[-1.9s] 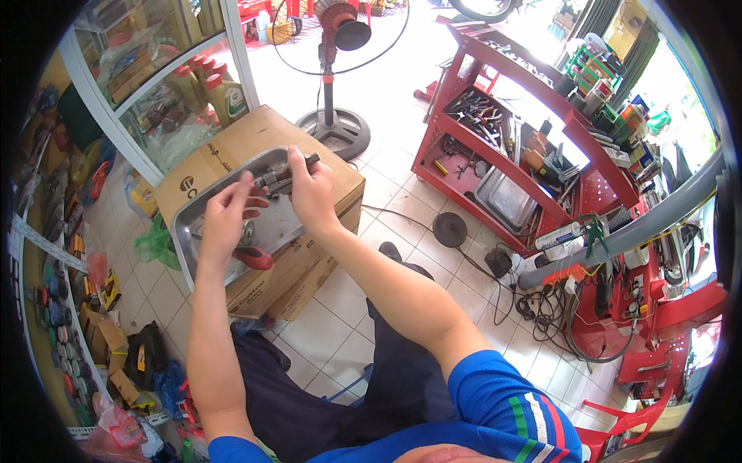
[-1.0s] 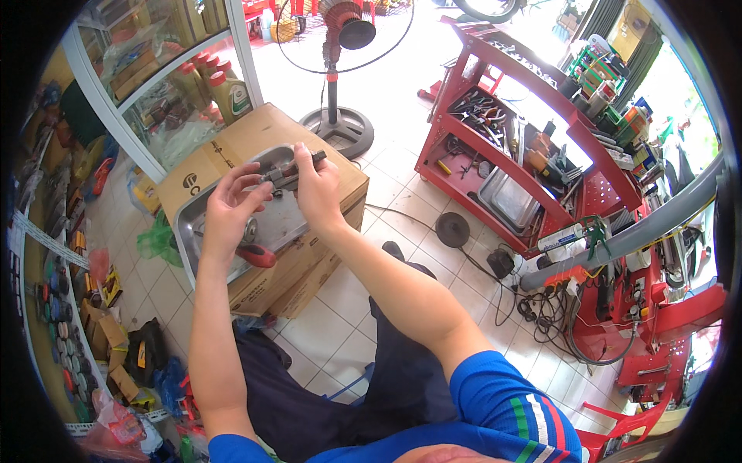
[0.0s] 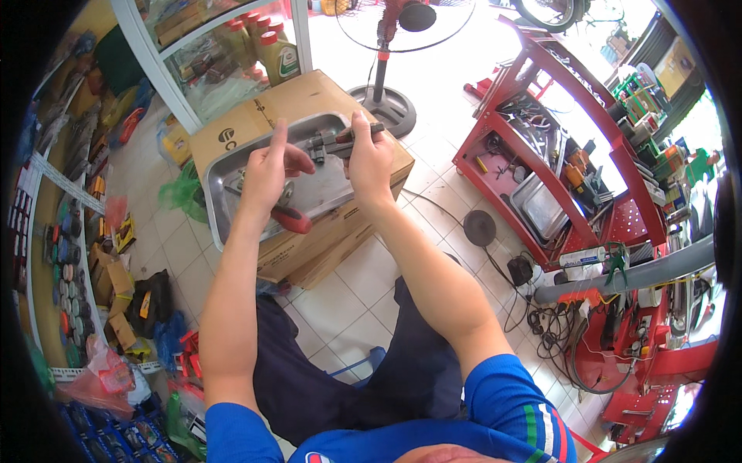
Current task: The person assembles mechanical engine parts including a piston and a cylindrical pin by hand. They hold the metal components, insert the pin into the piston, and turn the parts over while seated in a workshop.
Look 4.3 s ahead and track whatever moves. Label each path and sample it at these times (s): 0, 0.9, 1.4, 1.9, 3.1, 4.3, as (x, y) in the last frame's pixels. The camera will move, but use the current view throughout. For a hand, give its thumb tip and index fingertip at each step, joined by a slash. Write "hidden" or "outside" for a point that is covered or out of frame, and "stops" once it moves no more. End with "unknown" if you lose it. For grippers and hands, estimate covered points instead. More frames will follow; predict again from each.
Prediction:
left hand: (299, 135)/(307, 146) (303, 136)/(309, 135) (308, 138)/(313, 140) (306, 134)/(312, 135) (310, 139)/(314, 138) (317, 144)/(321, 144)

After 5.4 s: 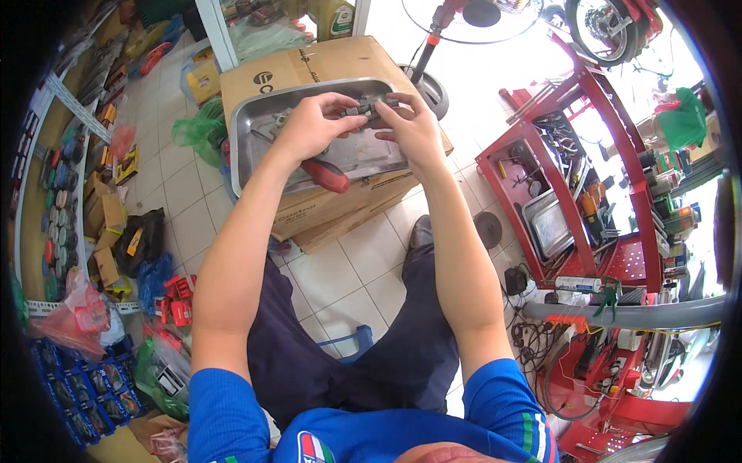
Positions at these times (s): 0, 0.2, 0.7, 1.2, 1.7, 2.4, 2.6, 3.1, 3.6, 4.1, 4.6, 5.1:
dark metal T-shaped tool with threaded pin: (369, 109) (363, 112) (354, 113) (349, 108) (353, 102) (314, 87) (309, 81) (314, 82) (319, 84) (340, 97) (361, 100) (378, 96)
small silver and black metal part: hidden (367, 132) (359, 149) stops
left hand: (363, 121)/(356, 109) (359, 122)/(350, 110) (347, 116)/(337, 105) (345, 112)/(342, 103) (335, 126)/(342, 86) (312, 87)/(306, 79) (315, 78)/(309, 75) (357, 98)/(344, 76) (326, 76)/(321, 60) (318, 78)/(313, 73) (341, 84)/(338, 96) (355, 77)/(355, 106)
right hand: (381, 106)/(387, 100) (375, 116)/(383, 109) (364, 134)/(374, 131) (349, 120)/(367, 117) (354, 120)/(365, 108) (362, 75)/(359, 96) (375, 80)/(357, 121) (380, 77)/(340, 113) (369, 62)/(326, 101) (374, 67)/(328, 99) (391, 80)/(357, 103) (409, 79)/(372, 101)

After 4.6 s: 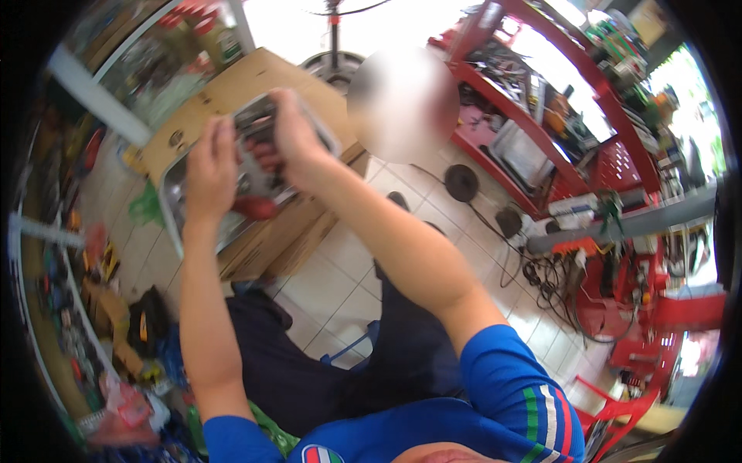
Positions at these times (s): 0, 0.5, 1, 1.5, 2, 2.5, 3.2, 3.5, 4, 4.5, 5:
dark metal T-shaped tool with threaded pin: (257, 125) (270, 114) (274, 113) (277, 111) (270, 118) (277, 112) (277, 112) stops
left hand: (228, 122)/(235, 132) (239, 109)/(255, 134) (244, 114)/(242, 98) (244, 116)/(236, 101) (241, 118)/(250, 107) (243, 112)/(239, 96) (243, 113)/(241, 96) (239, 112)/(244, 104) (240, 113)/(241, 104) (248, 116)/(244, 104) (242, 114)/(240, 107)
right hand: (279, 91)/(256, 130) (294, 82)/(267, 122) (296, 82)/(265, 118) (301, 80)/(267, 118) (290, 82)/(266, 122) (303, 79)/(267, 116) (302, 80)/(267, 117) stops

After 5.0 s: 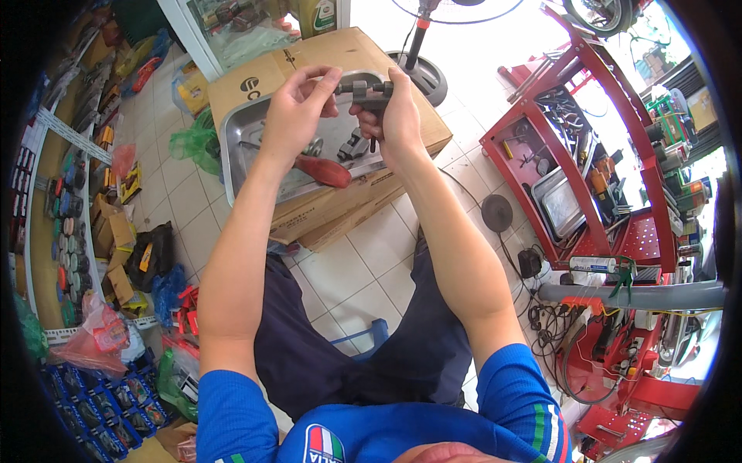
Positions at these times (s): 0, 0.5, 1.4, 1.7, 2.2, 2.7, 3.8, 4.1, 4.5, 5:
dark metal T-shaped tool with threaded pin: (366, 93) (366, 94) (370, 94) (369, 94) (363, 93) (361, 89) (359, 86) (363, 87) (353, 84) (350, 85)
left hand: (340, 80)/(335, 73) (339, 74)/(337, 74) (352, 81)/(343, 68) (361, 95)/(360, 89) (355, 90)/(356, 84) (348, 83)/(351, 82) (349, 77)/(350, 78) (350, 78)/(354, 79) (341, 73)/(345, 76) (329, 75)/(336, 77)
right hand: (398, 71)/(357, 95) (398, 69)/(360, 95) (401, 65)/(360, 96) (404, 60)/(354, 99) (394, 59)/(384, 103) (384, 66)/(379, 92) (392, 61)/(382, 80) (398, 61)/(387, 89) (406, 59)/(395, 87) (394, 60)/(385, 90)

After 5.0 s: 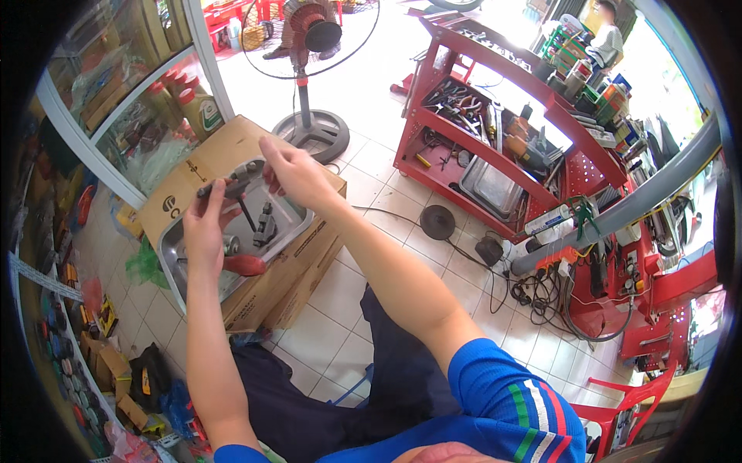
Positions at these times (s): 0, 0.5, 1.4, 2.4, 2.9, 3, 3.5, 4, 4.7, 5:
right hand: (262, 146)/(269, 173) (264, 148)/(269, 177) (261, 158)/(267, 176) (258, 161)/(265, 175) (256, 166)/(262, 175) (254, 166)/(260, 174) (253, 164)/(257, 170) (251, 170)/(251, 163) (253, 161)/(254, 168) (255, 160)/(258, 169)

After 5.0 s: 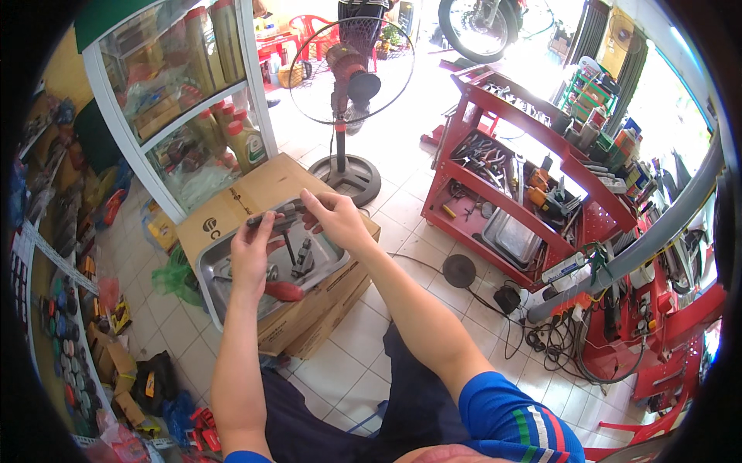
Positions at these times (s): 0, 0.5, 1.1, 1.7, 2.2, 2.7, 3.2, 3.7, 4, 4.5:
dark metal T-shaped tool with threaded pin: (282, 219) (282, 220) (283, 219) (284, 219) (281, 215) (283, 214) (288, 217) (298, 211) (298, 208) (302, 205)
left hand: (267, 214)/(274, 212) (267, 213)/(273, 212) (269, 215)/(274, 212) (269, 214)/(275, 211) (264, 212)/(270, 207) (270, 215)/(272, 207) (274, 226)/(278, 217) (266, 213)/(263, 210) (262, 213)/(258, 206) (268, 211)/(261, 198)
right hand: (303, 199)/(303, 207) (302, 201)/(304, 209) (303, 203)/(304, 209) (306, 199)/(305, 208) (311, 189)/(305, 194) (305, 186)/(295, 189) (269, 254)/(278, 199) (277, 228)/(290, 218) (277, 223)/(295, 214) (278, 214)/(297, 211)

